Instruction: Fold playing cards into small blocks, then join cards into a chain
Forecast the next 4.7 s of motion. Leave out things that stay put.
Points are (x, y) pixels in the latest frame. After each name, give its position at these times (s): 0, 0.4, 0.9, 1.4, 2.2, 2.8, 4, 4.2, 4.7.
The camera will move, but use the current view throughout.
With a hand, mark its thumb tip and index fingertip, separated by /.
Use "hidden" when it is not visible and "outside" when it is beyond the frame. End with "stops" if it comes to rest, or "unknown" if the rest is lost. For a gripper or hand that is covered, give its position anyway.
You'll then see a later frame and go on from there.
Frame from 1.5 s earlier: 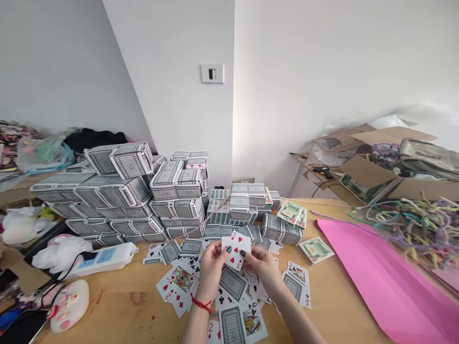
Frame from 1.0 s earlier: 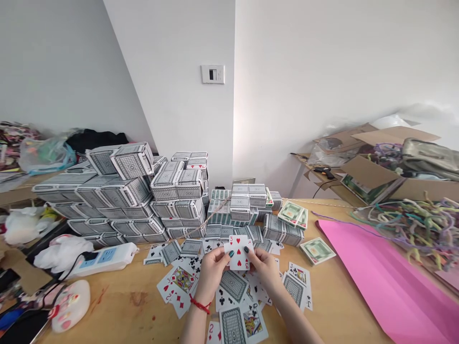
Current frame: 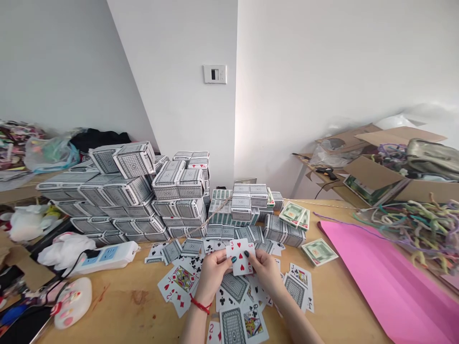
playing card with gray patterned back: (229, 251) (229, 252) (231, 255) (233, 256) (251, 254) (247, 256) (244, 261) (244, 261) hidden
left hand: (237, 258)/(239, 249) (235, 256)/(238, 250) (231, 257)/(234, 249) (235, 258)/(241, 253) (234, 257)/(235, 261) (228, 254)/(232, 259) (230, 254)/(233, 254) (227, 253)/(230, 253) (232, 258)/(236, 260)
right hand: (248, 253)/(250, 265) (249, 253)/(250, 266) (249, 254)/(253, 266) (248, 256)/(251, 267) (246, 258)/(249, 268) (238, 263)/(243, 273) (245, 258)/(246, 268) stops

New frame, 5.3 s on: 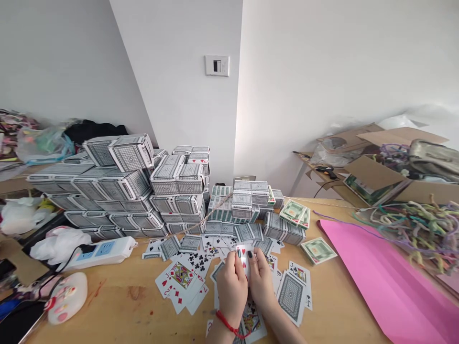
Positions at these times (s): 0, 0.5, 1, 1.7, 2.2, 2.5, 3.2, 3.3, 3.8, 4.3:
three of hearts playing card: (243, 260) (244, 262) (241, 263) (232, 258) (229, 256) (228, 259) (231, 259) (233, 259) (242, 262) (242, 264)
playing card with gray patterned back: hidden hidden (249, 265) hidden hidden hidden (223, 258) (224, 259) hidden hidden
left hand: (238, 258)/(243, 263) (236, 257)/(241, 269) (232, 254)/(235, 249) (239, 255)/(236, 252) (239, 255)/(238, 256) (236, 253)/(236, 252) (223, 244)/(232, 250) (226, 247)/(230, 250) (234, 254)/(237, 247) (233, 255)/(237, 244)
right hand: (251, 253)/(248, 262) (252, 253)/(252, 266) (249, 253)/(244, 261) (238, 262)/(239, 267) (236, 269)/(237, 271) (237, 270)/(235, 274) (239, 263)/(238, 255) (240, 263)/(242, 251) (251, 251)/(250, 258) (252, 250)/(250, 254)

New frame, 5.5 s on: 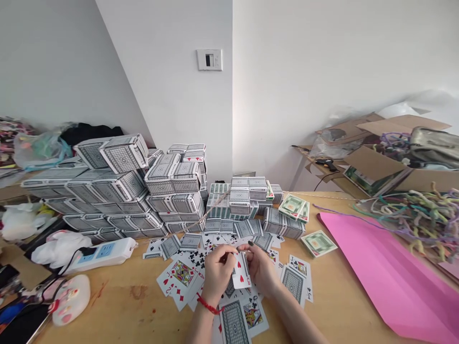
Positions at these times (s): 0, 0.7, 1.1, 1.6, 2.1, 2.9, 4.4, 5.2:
three of hearts playing card: (241, 269) (241, 264) (237, 264) (244, 249) (242, 254) (234, 257) (235, 257) (238, 257)
left hand: (232, 256)/(238, 257) (240, 249)/(237, 256) (234, 246)/(233, 258) (240, 251)/(242, 251) (237, 253)/(238, 254) (233, 248)/(232, 248) (228, 246)/(228, 255) (231, 249)/(233, 251)
right hand: (248, 247)/(245, 253) (248, 249)/(243, 254) (245, 253)/(241, 258) (257, 242)/(253, 247) (253, 243)/(247, 242) (240, 254)/(242, 258) (242, 251)/(244, 257) (248, 248)/(245, 249)

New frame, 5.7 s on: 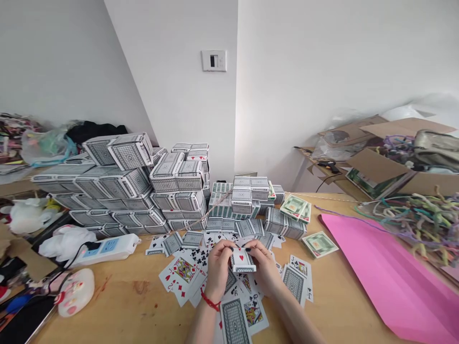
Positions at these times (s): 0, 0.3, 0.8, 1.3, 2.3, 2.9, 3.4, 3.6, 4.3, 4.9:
three of hearts playing card: (242, 260) (240, 262) (241, 260) (239, 261) (239, 250) (244, 252) (242, 251) (243, 254) (247, 253) (245, 250)
left hand: (231, 252)/(235, 253) (230, 253)/(235, 255) (237, 253)/(241, 247) (236, 249)/(233, 257) (233, 247)/(234, 242) (237, 253)/(245, 248) (236, 250)/(243, 244) (234, 249)/(240, 243) (236, 246)/(234, 249) (243, 259)/(253, 256)
right hand: (249, 250)/(248, 250) (251, 250)/(246, 251) (246, 248)/(246, 258) (241, 252)/(237, 259) (240, 253)/(245, 256) (243, 254)/(236, 253) (245, 251)/(241, 240) (249, 247)/(240, 246) (252, 239)/(239, 248) (249, 246)/(247, 246)

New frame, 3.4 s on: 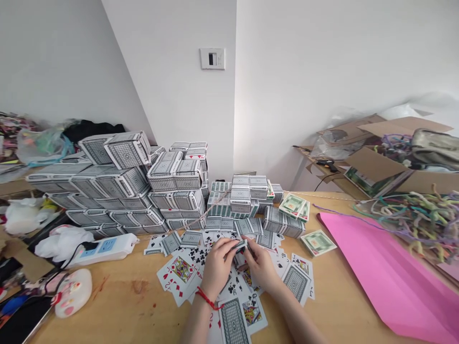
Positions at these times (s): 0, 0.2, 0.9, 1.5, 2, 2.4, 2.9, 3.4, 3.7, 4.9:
three of hearts playing card: (240, 249) (241, 253) (245, 251) (243, 249) (249, 250) (251, 247) (253, 244) (245, 244) stops
left hand: (234, 249)/(241, 243) (232, 248)/(239, 241) (235, 245)/(233, 247) (242, 258)/(252, 255) (243, 257)/(236, 259) (245, 263)/(243, 257) (242, 259)/(241, 238) stops
right hand: (243, 249)/(239, 239) (248, 245)/(239, 245) (251, 238)/(238, 247) (248, 244)/(246, 245) (250, 247)/(251, 251) unknown

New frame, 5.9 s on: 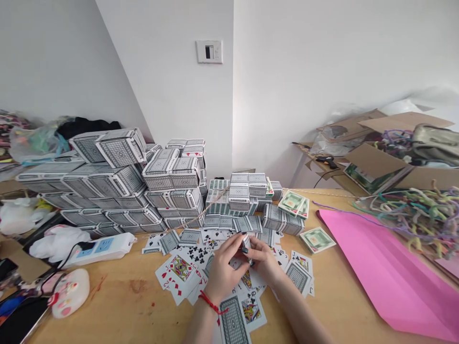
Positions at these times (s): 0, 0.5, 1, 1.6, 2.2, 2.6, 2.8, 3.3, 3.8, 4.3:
three of hearts playing card: (246, 245) (247, 246) (250, 243) (244, 250) (245, 243) (243, 244) (241, 245) (243, 246) (240, 245) (237, 241)
playing card with gray patterned back: hidden hidden (243, 240) (234, 247) (239, 247) (238, 247) (237, 246) (238, 247) (236, 246) (233, 242)
left hand: (242, 262)/(245, 234) (244, 264)/(245, 235) (232, 243)/(238, 249) (238, 258)/(244, 251) (245, 264)/(241, 239) (243, 263)/(241, 240) (241, 262)/(240, 239) (241, 259)/(241, 238) (237, 257)/(239, 237) (233, 253)/(233, 233)
right hand: (245, 251)/(242, 240) (244, 253)/(243, 244) (242, 256)/(245, 235) (236, 262)/(242, 231) (249, 248)/(251, 223) (245, 255)/(246, 228) (245, 253)/(244, 229) (247, 242)/(241, 232) (245, 242)/(243, 255) (249, 241)/(241, 245)

